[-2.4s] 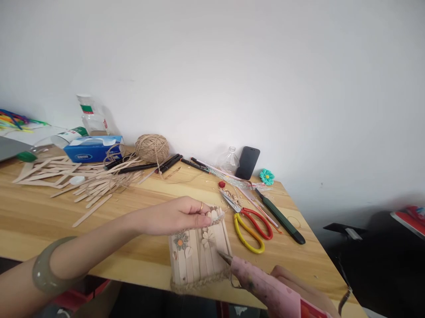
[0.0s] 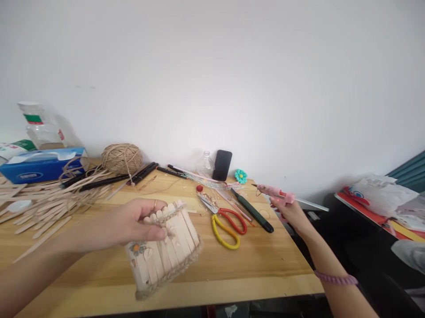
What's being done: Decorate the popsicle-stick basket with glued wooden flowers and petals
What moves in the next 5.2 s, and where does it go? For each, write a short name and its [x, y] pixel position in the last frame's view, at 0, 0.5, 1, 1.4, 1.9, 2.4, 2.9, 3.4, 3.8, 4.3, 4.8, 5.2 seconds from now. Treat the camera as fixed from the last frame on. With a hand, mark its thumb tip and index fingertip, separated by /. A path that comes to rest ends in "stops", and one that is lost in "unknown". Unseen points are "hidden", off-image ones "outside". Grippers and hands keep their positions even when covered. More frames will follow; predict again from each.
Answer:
popsicle-stick basket with twine trim: [164, 249] [146, 229] [126, 205] [112, 200] [102, 209] [103, 211] [103, 213] [103, 221] stops
pink hot glue gun: [278, 195] [266, 200] [267, 201] [265, 199] stops
small wooden petal: hidden hidden hidden hidden hidden hidden [157, 216] [149, 202] [127, 212] [124, 214] [119, 212] [124, 211]
left hand: [172, 231]/[171, 230] [151, 216]/[154, 210] [130, 190]/[133, 189] [115, 185]/[119, 184] [106, 194]/[110, 197] [109, 196]/[115, 198] [107, 198]/[113, 201] [110, 210]/[117, 207] [113, 213]/[116, 211] stops
right hand: [268, 195]/[267, 193] [263, 202]/[262, 199] [276, 208]/[279, 212] [198, 215]/[196, 217] [160, 216]/[155, 216] [161, 216]/[157, 218] [163, 214]/[161, 217] [149, 202]/[148, 205] [129, 215]/[124, 216] [129, 215]/[124, 218] [127, 212]/[118, 216] [135, 210]/[126, 214]

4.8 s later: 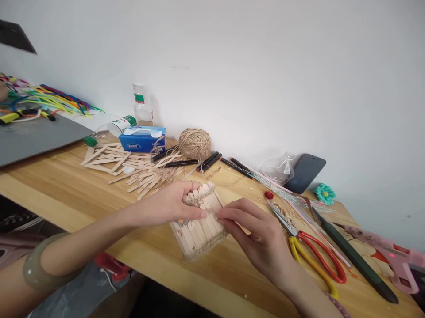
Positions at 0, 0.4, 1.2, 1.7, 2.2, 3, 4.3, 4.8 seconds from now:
popsicle-stick basket with twine trim: [198, 221] [198, 220] [199, 221] [200, 222] [198, 221] [199, 223] [192, 203] [193, 198]
left hand: [209, 213]/[209, 208] [211, 213]/[208, 208] [210, 214]/[210, 208] [212, 215]/[211, 208] [211, 213]/[209, 209] [211, 216]/[208, 210] [197, 203]/[196, 192] [194, 201]/[192, 184]
right hand: [224, 219]/[215, 220] [232, 220]/[225, 222] [225, 222]/[222, 229] [228, 213]/[228, 230] [229, 220]/[223, 221] [229, 220]/[223, 223] [248, 209]/[244, 212] [233, 219]/[229, 223]

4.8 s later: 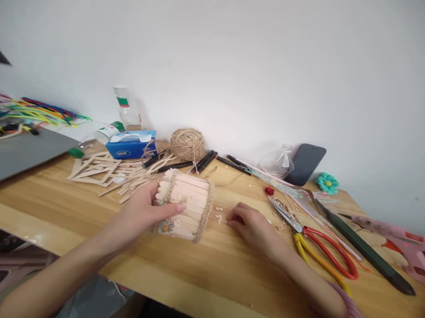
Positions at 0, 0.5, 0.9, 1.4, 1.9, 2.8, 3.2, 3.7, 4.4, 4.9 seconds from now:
popsicle-stick basket with twine trim: [183, 206] [196, 214] [200, 225] [202, 226] [200, 227] [203, 232] [203, 231] [203, 231] [202, 235] [199, 242]
small wooden petal: [226, 221] [213, 221] [210, 218] [213, 219] [211, 219] [211, 227] [211, 227] [211, 226] [211, 227] [211, 232]
left hand: [184, 209]/[182, 190] [204, 214]/[196, 193] [211, 222]/[201, 199] [211, 225]/[201, 201] [209, 222]/[202, 202] [213, 226]/[214, 212] [212, 222]/[214, 209] [212, 222]/[215, 208] [216, 228]/[220, 206] [217, 234]/[221, 210]
right hand: [232, 220]/[229, 225] [228, 218]/[222, 226] [223, 218]/[215, 224] [223, 224]/[217, 228] [228, 223]/[232, 199] [215, 227]/[221, 193] [217, 225]/[222, 192] [215, 223]/[220, 191] [227, 228]/[217, 227] [226, 229]/[216, 234]

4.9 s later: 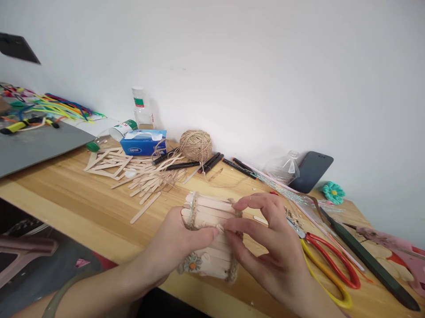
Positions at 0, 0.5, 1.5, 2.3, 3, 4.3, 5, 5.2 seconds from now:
popsicle-stick basket with twine trim: [210, 236] [210, 235] [207, 225] [207, 226] [207, 226] [208, 225] stops
small wooden petal: [220, 228] [219, 226] [218, 221] [215, 221] [217, 220] stops
left hand: [226, 230]/[231, 208] [225, 227]/[229, 207] [222, 222]/[224, 205] [217, 214]/[219, 205] [218, 214]/[219, 204] [219, 212]/[221, 205] [220, 214]/[223, 208] [221, 215]/[224, 208]
right hand: [235, 226]/[226, 230] [234, 230]/[223, 229] [231, 222]/[222, 224] [227, 221]/[219, 224] [225, 220]/[219, 224] [229, 219]/[223, 223] [228, 217]/[233, 221] [232, 218]/[235, 223]

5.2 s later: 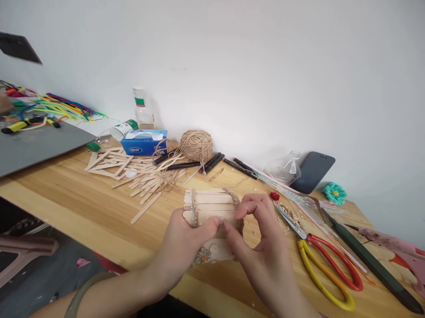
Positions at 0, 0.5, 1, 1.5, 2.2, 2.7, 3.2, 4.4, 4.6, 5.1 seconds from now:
popsicle-stick basket with twine trim: [212, 226] [212, 227] [212, 227] [216, 222] [241, 213] [254, 222] [255, 223] [255, 225] [253, 225] [250, 221]
small wooden petal: [221, 222] [220, 221] [222, 221] hidden hidden [269, 219] [269, 219] [266, 224] [265, 219] [263, 219]
left hand: [222, 215]/[225, 208] [221, 215]/[223, 205] [211, 202]/[215, 211] [220, 192]/[220, 205] [248, 208]/[245, 202] [265, 218]/[267, 202] [266, 218]/[271, 205] [270, 224]/[271, 205] [267, 214]/[264, 200] [263, 213]/[257, 198]
right hand: [233, 218]/[237, 224] [241, 219]/[237, 222] [241, 220]/[229, 220] [242, 212]/[241, 219] [362, 256]/[355, 253] [282, 225]/[275, 223] [281, 225]/[275, 226] [279, 225]/[270, 229] [277, 226]/[270, 220] [273, 226]/[271, 224]

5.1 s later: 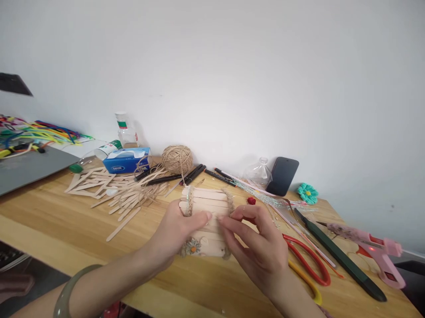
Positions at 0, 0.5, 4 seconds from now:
popsicle-stick basket with twine trim: [207, 222] [205, 218] [258, 164]
pink hot glue gun: [371, 245] [371, 245] [325, 191]
small wooden petal: [216, 218] hidden [264, 157]
left hand: [215, 213]/[216, 201] [211, 204]/[212, 201] [256, 145]/[259, 148]
right hand: [227, 225]/[220, 222] [246, 214]/[238, 209] [302, 187]/[288, 180]

